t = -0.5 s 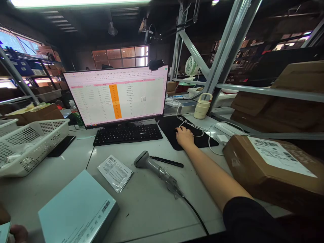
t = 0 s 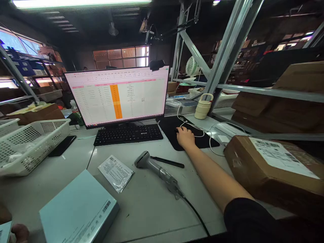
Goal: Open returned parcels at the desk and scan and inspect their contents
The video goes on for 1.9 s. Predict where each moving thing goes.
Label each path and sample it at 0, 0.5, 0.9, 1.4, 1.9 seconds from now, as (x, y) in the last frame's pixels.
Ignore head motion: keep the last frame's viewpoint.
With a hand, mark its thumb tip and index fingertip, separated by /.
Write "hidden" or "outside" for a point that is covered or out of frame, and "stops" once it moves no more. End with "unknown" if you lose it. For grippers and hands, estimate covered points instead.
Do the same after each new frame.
thick light blue product box: hidden hidden outside outside (0, 218)

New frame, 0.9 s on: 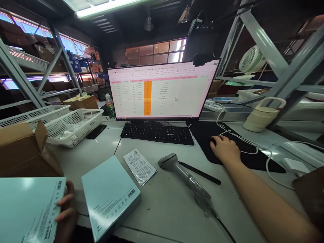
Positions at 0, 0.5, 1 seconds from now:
thick light blue product box: (30, 209) (11, 209) (61, 173)
left hand: (53, 197)/(59, 182) (50, 199)/(61, 179) (41, 200)/(59, 185)

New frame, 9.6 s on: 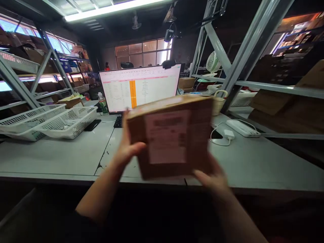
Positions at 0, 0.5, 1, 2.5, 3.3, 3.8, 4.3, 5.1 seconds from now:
gray barcode scanner: hidden (157, 144) (122, 153) (148, 150) stops
black utility knife: hidden hidden (162, 140) (162, 140) (158, 138) (120, 140) (109, 138) (107, 156)
taped brown parcel with label: (171, 138) (97, 140) (96, 137) (98, 139) (96, 143) (106, 148) stops
left hand: (144, 146)/(129, 109) (93, 143)/(78, 135) (88, 139)/(77, 134) (92, 144)/(79, 132) (81, 144)/(75, 133) (81, 154)/(74, 149) (103, 160)/(89, 145) (102, 158)/(99, 146)
right hand: (184, 163)/(184, 140) (151, 144)/(152, 134) (126, 159)/(120, 141) (159, 130)/(157, 130) (169, 143)/(163, 138) (128, 141)/(126, 138) (118, 143)/(113, 140) (126, 163)/(114, 160)

